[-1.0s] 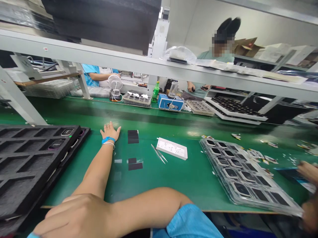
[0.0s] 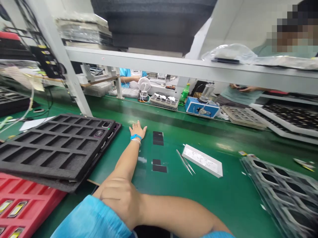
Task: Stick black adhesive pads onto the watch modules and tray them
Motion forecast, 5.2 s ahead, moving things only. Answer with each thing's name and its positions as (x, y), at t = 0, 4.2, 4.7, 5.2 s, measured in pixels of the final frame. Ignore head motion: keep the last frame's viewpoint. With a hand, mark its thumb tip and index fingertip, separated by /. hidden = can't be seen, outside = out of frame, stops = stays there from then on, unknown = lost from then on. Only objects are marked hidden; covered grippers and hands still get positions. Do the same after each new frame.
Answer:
right hand: (94, 216)/(107, 214) (218, 156)/(214, 155) stops

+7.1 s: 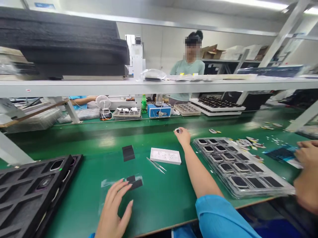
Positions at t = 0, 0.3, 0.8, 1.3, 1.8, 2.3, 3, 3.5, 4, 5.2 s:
white watch module with yellow battery: (178, 131) (149, 144) (134, 166) (133, 166) (133, 166) (131, 162) (135, 166) (130, 161) (138, 172) (128, 170)
left hand: (128, 198)/(132, 185) (137, 166)/(135, 153) (137, 172)/(138, 160) (137, 169)/(135, 158) (137, 169)/(132, 161) (130, 165)/(129, 157) (136, 172)/(133, 161) (130, 165)/(129, 157) (137, 172)/(138, 165) (130, 168)/(130, 165)
right hand: (175, 131)/(177, 129) (147, 148)/(148, 141) (135, 170)/(136, 165) (136, 169)/(134, 168) (136, 170)/(134, 170) (158, 153)/(156, 155) (139, 165)/(137, 168) (136, 168)/(137, 166) (138, 164)/(135, 161) (134, 174)/(134, 177)

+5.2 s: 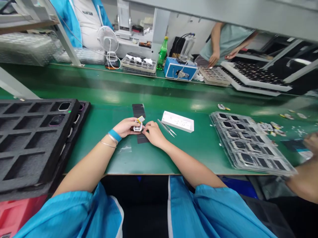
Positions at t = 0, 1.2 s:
white watch module with yellow battery: (138, 126) (144, 132)
left hand: (141, 125)/(141, 122) (148, 128)/(147, 126)
right hand: (143, 131)/(143, 133) (146, 131)/(152, 127)

